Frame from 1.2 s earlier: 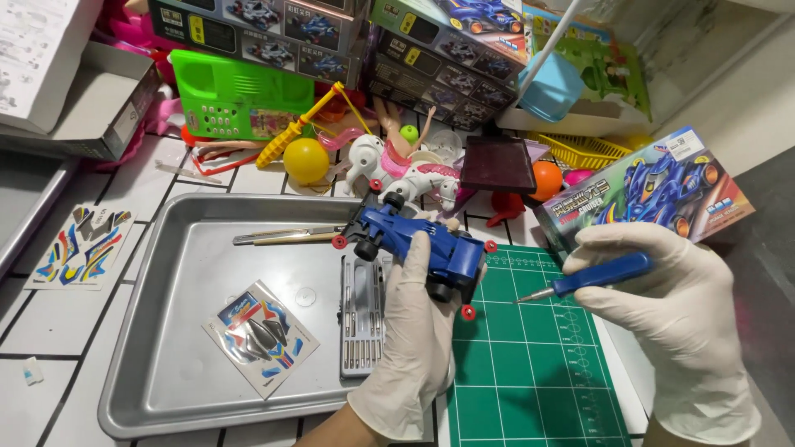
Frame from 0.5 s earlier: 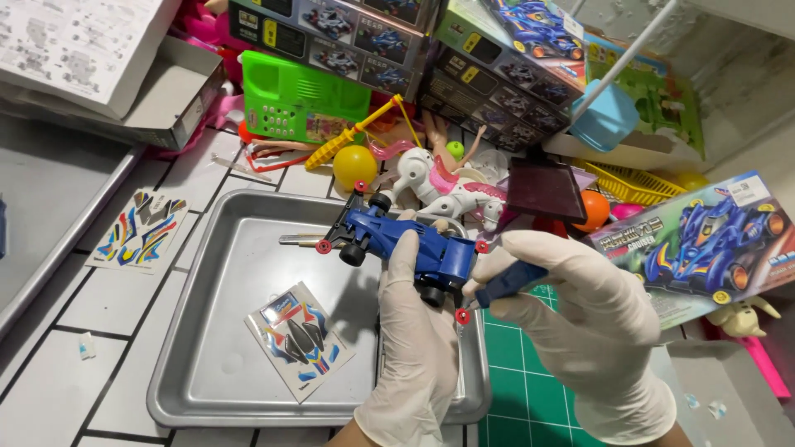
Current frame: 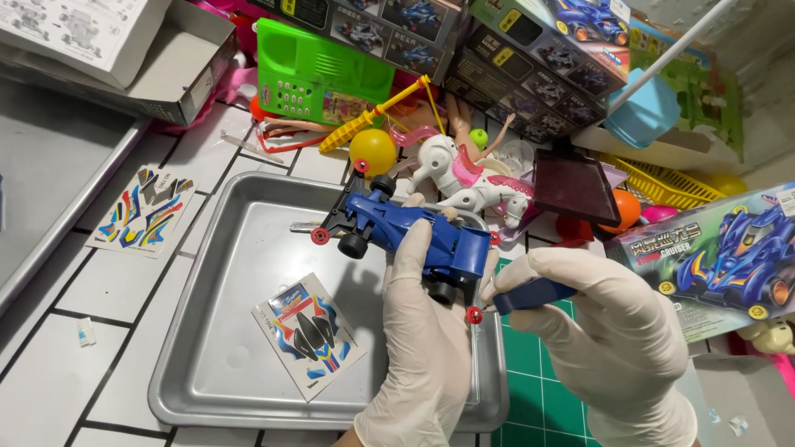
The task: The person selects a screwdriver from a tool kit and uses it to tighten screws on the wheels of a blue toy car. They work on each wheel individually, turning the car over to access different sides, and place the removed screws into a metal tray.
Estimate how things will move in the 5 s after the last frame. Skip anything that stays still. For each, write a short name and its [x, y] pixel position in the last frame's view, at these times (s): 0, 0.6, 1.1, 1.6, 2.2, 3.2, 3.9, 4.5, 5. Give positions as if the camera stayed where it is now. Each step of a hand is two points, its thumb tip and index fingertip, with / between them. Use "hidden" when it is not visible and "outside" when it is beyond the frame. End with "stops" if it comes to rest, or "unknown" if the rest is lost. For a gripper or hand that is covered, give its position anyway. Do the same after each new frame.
blue-handled screwdriver: [525, 296] [519, 304] [519, 305] [523, 303] [510, 309] [501, 320] [505, 307] [511, 302] [519, 312]
left hand: [415, 229]/[412, 202] [420, 229]/[418, 203] [417, 232]/[423, 210] [416, 229]/[425, 210] [406, 229]/[443, 221] [414, 229]/[420, 212] [405, 230]/[425, 225] [401, 229]/[419, 219] [400, 233]/[409, 220]
right hand: [512, 315]/[533, 262] [505, 321]/[523, 277] [509, 320]/[536, 279] [509, 320]/[525, 279] [510, 319]/[528, 281] [546, 374]/[516, 308] [536, 320]/[519, 313] [544, 317]/[510, 316] [548, 331]/[536, 331]

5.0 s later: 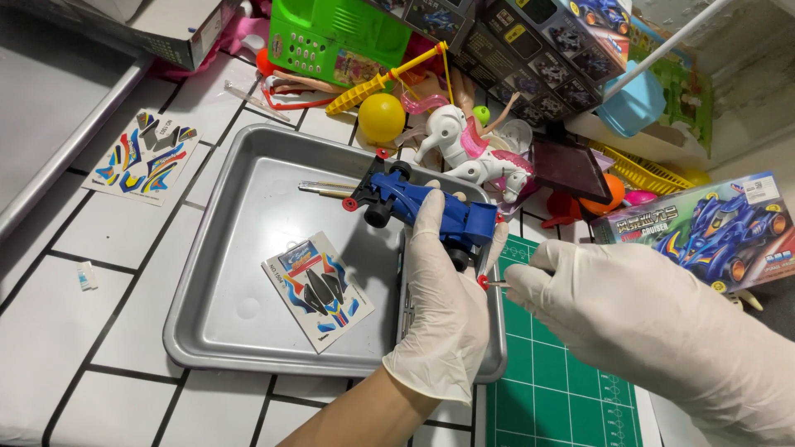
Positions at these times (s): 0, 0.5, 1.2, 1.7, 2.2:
blue-handled screwdriver: [530, 278] [544, 284] [540, 284] [538, 294] [543, 301]
right hand: [557, 296]/[547, 295] [555, 303]/[525, 273] [562, 306]/[525, 284] [538, 299]/[542, 303] [558, 314]/[521, 285]

